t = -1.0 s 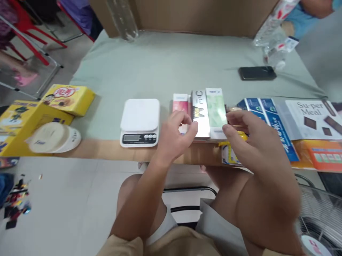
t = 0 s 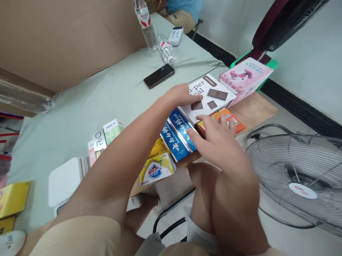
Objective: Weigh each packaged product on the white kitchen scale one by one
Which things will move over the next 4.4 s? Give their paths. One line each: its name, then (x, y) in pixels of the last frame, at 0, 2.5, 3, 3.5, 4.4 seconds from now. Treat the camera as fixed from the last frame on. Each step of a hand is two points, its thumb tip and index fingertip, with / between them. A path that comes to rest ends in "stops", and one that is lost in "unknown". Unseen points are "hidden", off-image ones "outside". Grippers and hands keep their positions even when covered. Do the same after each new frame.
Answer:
white Super Meal chocolate box: (208, 98) outside (18, 214) (40, 199) outside
left hand: (202, 99)/(190, 95) outside (1, 235)/(25, 215) (9, 226)/(43, 205) outside

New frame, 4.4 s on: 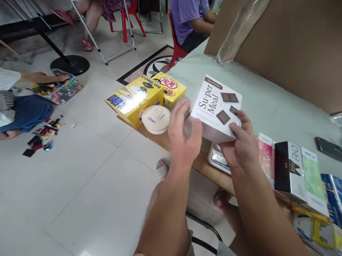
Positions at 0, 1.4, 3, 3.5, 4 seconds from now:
white Super Meal chocolate box: (216, 108) (193, 102) stops
orange laundry soap pack: hidden hidden outside outside (300, 148)
left hand: (194, 116)/(192, 102) (195, 126)/(190, 136) unknown
right hand: (226, 122)/(236, 111) (241, 156)/(245, 168) outside unknown

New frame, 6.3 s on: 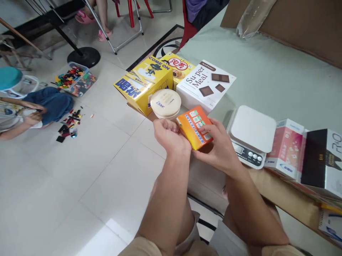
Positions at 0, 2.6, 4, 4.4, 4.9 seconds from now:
orange laundry soap pack: (196, 128) (196, 114) stops
light green toothpaste box: outside outside outside outside (282, 121)
left hand: (164, 119)/(161, 133) outside outside outside (277, 142)/(290, 120)
right hand: (195, 149)/(198, 133) outside outside outside (279, 157)/(273, 140)

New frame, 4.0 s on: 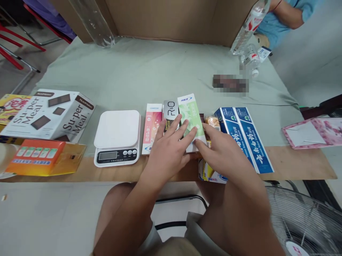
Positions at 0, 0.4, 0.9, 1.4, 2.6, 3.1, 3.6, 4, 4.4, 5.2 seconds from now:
light green toothpaste box: (191, 121) (173, 92) (116, 125) (124, 135) (111, 129) (99, 117) stops
black and silver R&O toothpaste box: (170, 112) (170, 112) (170, 112) (170, 112) (170, 112) (170, 112) (170, 112) (168, 122) (170, 121) (114, 135)
left hand: (186, 148)/(196, 130) (184, 158)/(187, 123) (108, 150)/(109, 126) (98, 142)/(97, 134) outside outside (34, 166)/(57, 173) (158, 148)/(163, 138) (160, 146)/(165, 130) (73, 152)/(77, 144)
right hand: (197, 138)/(194, 135) (182, 145)/(184, 110) (114, 162)/(123, 143) (113, 163)/(123, 138) (92, 165)/(96, 163) (86, 149)/(78, 128) (107, 158)/(107, 143) (166, 143)/(165, 127) (167, 143)/(162, 127) (112, 167)/(102, 142)

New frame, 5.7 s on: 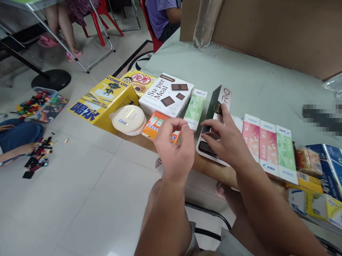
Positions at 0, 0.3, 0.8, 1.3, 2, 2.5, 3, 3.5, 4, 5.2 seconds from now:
black and silver R&O toothpaste box: (218, 110) (199, 106) (196, 99) stops
white kitchen scale: (216, 139) (216, 139) (216, 139) (223, 132) (242, 135) (248, 139) stops
yellow Safeguard soap box: (327, 209) (327, 209) (327, 209) (327, 209) (327, 209) (327, 209) (340, 204) (245, 133) (245, 135) (193, 145)
left hand: (183, 125)/(188, 127) (175, 124)/(180, 127) (175, 124)/(181, 130) (229, 137)/(214, 125) (241, 137)/(232, 131) (330, 194)/outside outside (247, 143)/(245, 125) (208, 119)/(208, 137) (186, 130)/(197, 146)
right hand: (202, 134)/(199, 127) (189, 129)/(191, 105) (194, 133)/(201, 108) (255, 161)/(249, 155) (300, 168)/(295, 161) outside outside (308, 181)/(315, 175) (244, 148)/(242, 131) (213, 164)/(212, 145)

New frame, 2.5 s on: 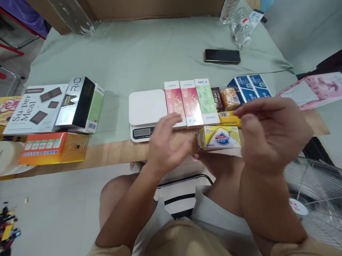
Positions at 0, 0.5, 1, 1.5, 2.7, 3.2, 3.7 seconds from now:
yellow Safeguard soap box: (221, 138) (219, 135) (146, 112) (145, 115) (99, 149) stops
white and blue Safeguard soap box: hidden hidden (218, 144) (218, 144) (218, 144) (218, 144) (218, 133)
left hand: (186, 138)/(184, 120) (220, 145)/(216, 124) (143, 122)/(131, 108) outside outside (195, 159)/(194, 148) (211, 145)/(209, 124)
right hand: (237, 116)/(233, 112) (238, 126)/(235, 120) (163, 138)/(155, 134) (144, 128)/(133, 114) (92, 166)/(82, 150) (207, 128)/(210, 118) (220, 125)/(223, 117)

